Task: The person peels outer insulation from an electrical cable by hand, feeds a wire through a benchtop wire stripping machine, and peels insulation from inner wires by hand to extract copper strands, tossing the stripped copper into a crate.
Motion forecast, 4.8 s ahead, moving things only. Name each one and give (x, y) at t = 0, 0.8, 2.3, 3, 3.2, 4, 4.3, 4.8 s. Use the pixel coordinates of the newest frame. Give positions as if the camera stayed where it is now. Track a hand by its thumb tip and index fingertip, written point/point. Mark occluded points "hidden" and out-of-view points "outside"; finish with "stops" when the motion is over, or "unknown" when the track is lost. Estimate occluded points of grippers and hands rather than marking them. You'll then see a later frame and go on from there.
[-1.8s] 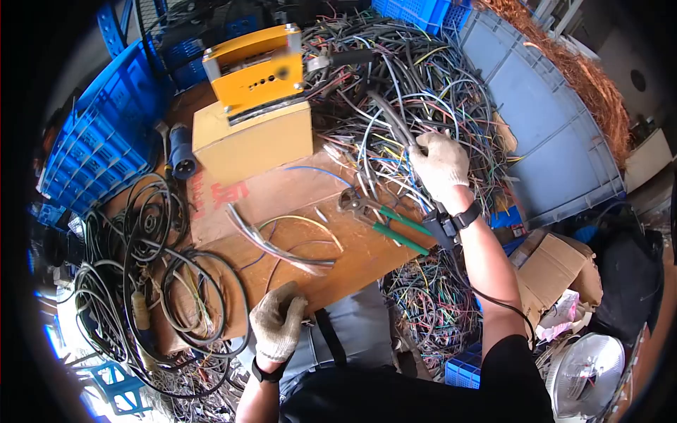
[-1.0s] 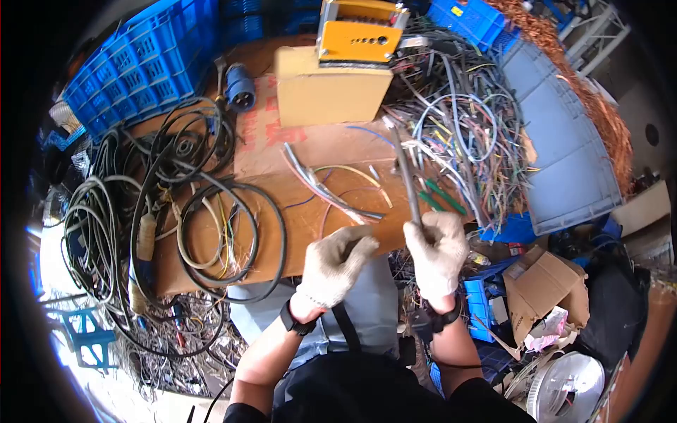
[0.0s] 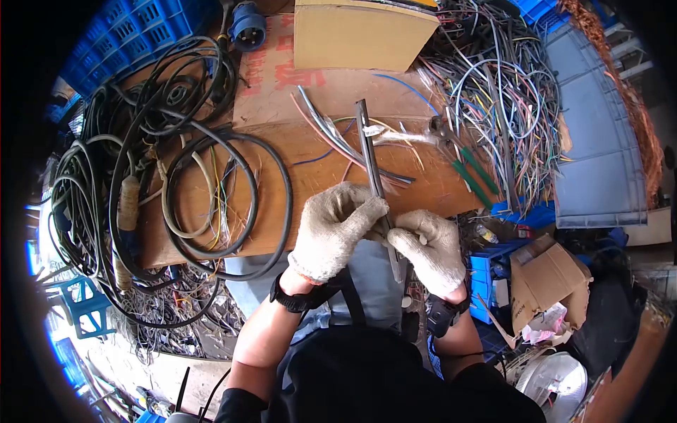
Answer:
thick gray cable sheath: (379, 192) (374, 189) (372, 185) (378, 185) (387, 178) (435, 175) (429, 176) (428, 174)
left hand: (379, 203)/(380, 209) (387, 209)/(382, 193) (374, 217)/(370, 170) (378, 218)/(370, 168) (380, 213)/(374, 170) (245, 202)/(321, 242) (235, 195)/(313, 233) (262, 194)/(322, 224)
right hand: (392, 233)/(394, 227) (392, 223)/(394, 217) (391, 219)/(393, 213) (393, 218)/(393, 214) (398, 215)/(402, 209) (444, 206)/(446, 205) (438, 208)/(441, 208) (437, 207)/(439, 205)

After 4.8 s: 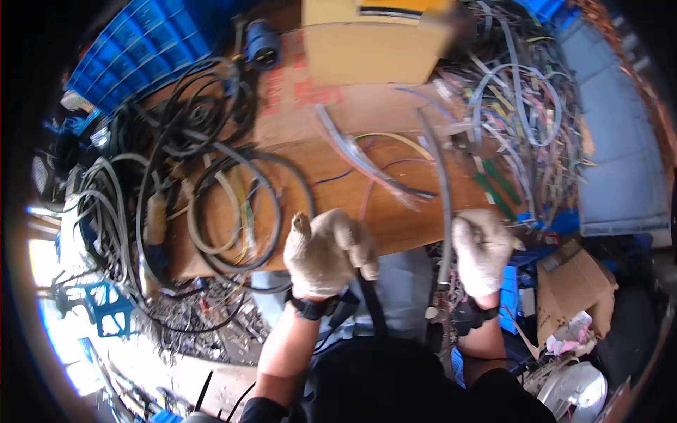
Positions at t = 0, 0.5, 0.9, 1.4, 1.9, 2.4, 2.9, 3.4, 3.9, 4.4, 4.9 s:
thick gray cable sheath: (444, 192) (570, 151) (559, 111) (559, 111) (559, 111) (501, 167) (513, 162) (561, 80) hidden hidden hidden
left hand: (283, 215)/(340, 244) (385, 236)/(384, 237) (375, 227)/(375, 230) (381, 234)/(376, 230) (380, 233)/(378, 232) (381, 235)/(380, 234) (383, 239)/(380, 235) (385, 244)/(382, 240) (384, 240)/(381, 237) (383, 245)/(373, 240) (384, 247)/(377, 237)
right hand: (456, 223)/(457, 221) (570, 176)/(569, 175) (479, 169)/(478, 167) (412, 196)/(415, 189) (412, 198)/(416, 191) (526, 199)/(527, 189) (538, 189)/(542, 183) (586, 124)/(594, 122) (419, 201)/(420, 194) (416, 195)/(420, 184) (412, 197)/(413, 188)

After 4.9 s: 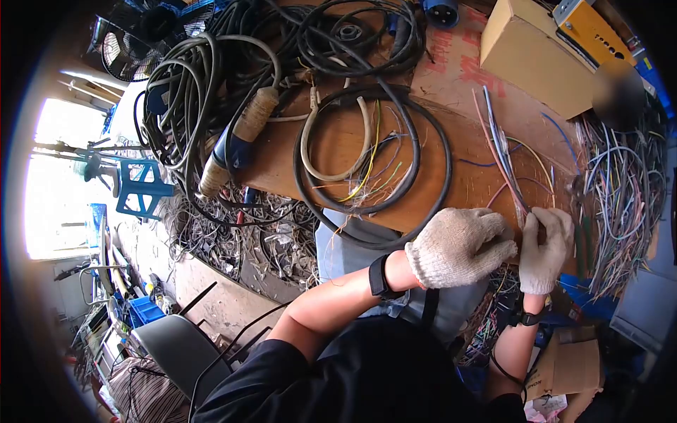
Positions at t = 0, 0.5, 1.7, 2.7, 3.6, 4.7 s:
dark gray insulated wire: (508, 164) (508, 164) (517, 160) (492, 174) (485, 164) (544, 210)
left hand: (508, 255)/(503, 241) (508, 254)/(503, 241) (474, 238)/(478, 234) (513, 231)/(515, 219) (507, 217)/(506, 213) (510, 267)/(511, 258)
right hand: (533, 219)/(538, 211) (538, 218)/(543, 211) (541, 219)/(548, 213) (518, 252)/(530, 246) (513, 259)/(513, 254) (531, 242)/(525, 240)

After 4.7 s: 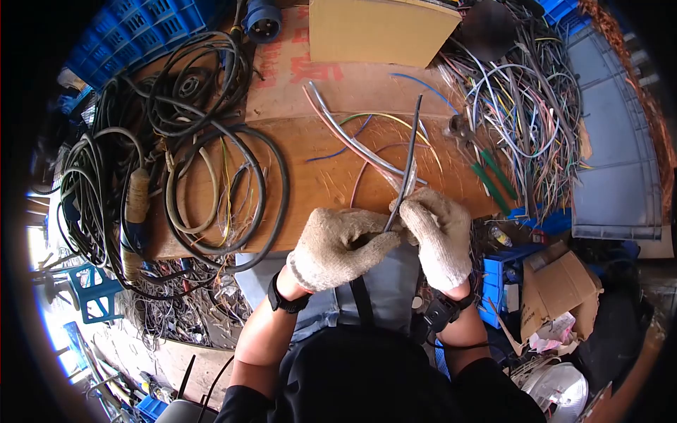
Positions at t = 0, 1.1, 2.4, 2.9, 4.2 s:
dark gray insulated wire: (408, 169) (428, 181) (432, 172) (418, 175) (327, 157)
left hand: (391, 243)/(390, 232) (391, 231)/(390, 233) (390, 243)/(389, 238) (395, 252)/(391, 244) (384, 229)/(377, 233)
right hand: (401, 209)/(396, 209) (413, 197)/(402, 202) (413, 205)/(401, 209) (408, 208)/(400, 214) (383, 246)/(387, 244)

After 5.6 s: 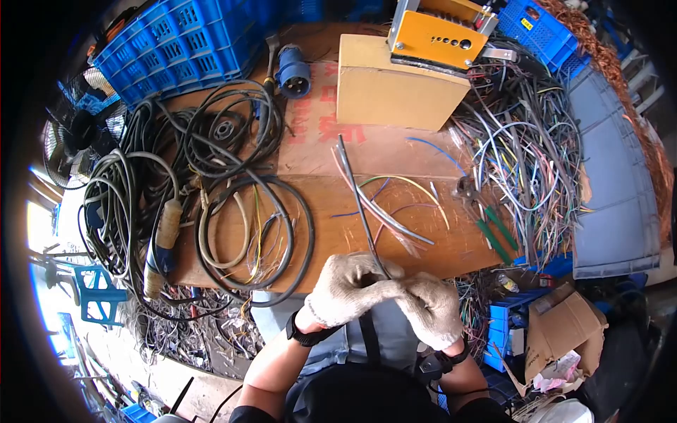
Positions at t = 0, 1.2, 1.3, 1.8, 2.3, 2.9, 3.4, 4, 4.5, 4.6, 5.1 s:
dark gray insulated wire: (361, 209) (459, 111) (460, 112) (451, 117) (449, 112) (459, 111) (463, 112) (460, 113) (458, 111) (446, 110) (464, 109)
wire stripper crank handle: (524, 61) (524, 61) (524, 61) (524, 61) (524, 61) (525, 61) (507, 28) stops
left hand: (398, 291)/(394, 283) (395, 278)/(395, 268) (395, 278)/(395, 268) (395, 279)/(395, 269) (465, 163)/(470, 175) (469, 162)/(469, 189) (453, 122)/(470, 162) (465, 141)/(473, 173) (466, 140)/(468, 174) (457, 143)/(460, 175) (474, 137)/(478, 175)
right hand: (394, 296)/(399, 294) (471, 190)/(462, 196) (471, 190)/(462, 197) (464, 180)/(453, 196) (460, 186)/(454, 192) (541, 57)/(531, 54) (517, 21)/(514, 31) stops

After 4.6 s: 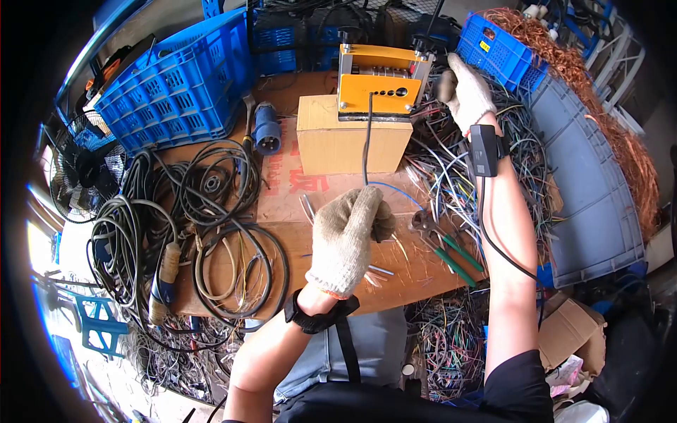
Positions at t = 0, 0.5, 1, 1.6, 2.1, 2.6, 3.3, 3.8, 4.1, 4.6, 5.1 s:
dark gray insulated wire: (365, 166) (380, 162) (375, 162) (375, 161) (373, 165) (376, 159) (355, 157) (374, 158) (375, 157) (376, 159) (373, 153)
wire stripper crank handle: (445, 65) (445, 64) (439, 66) (424, 110) (445, 130) (456, 99) (443, 59) (421, 115) (433, 134) (451, 74) (421, 107)
left hand: (374, 192)/(384, 216) (389, 184)/(400, 214) (383, 190)/(393, 216) (383, 190)/(394, 216) (378, 189)/(390, 214) (375, 179)/(385, 203) (355, 176)/(366, 207) (373, 188)/(382, 215) (373, 183)/(383, 211) (373, 186)/(383, 212) (371, 188)/(382, 218)
right hand: (449, 56)/(449, 65) (450, 57)/(449, 64) (441, 53)/(441, 63) (418, 107)/(417, 121) (448, 118)/(450, 130) (461, 85)/(459, 94) (449, 48)/(446, 58) (420, 106)/(418, 123) (437, 121)/(438, 137) (457, 67)/(455, 71) (411, 99)/(413, 114)

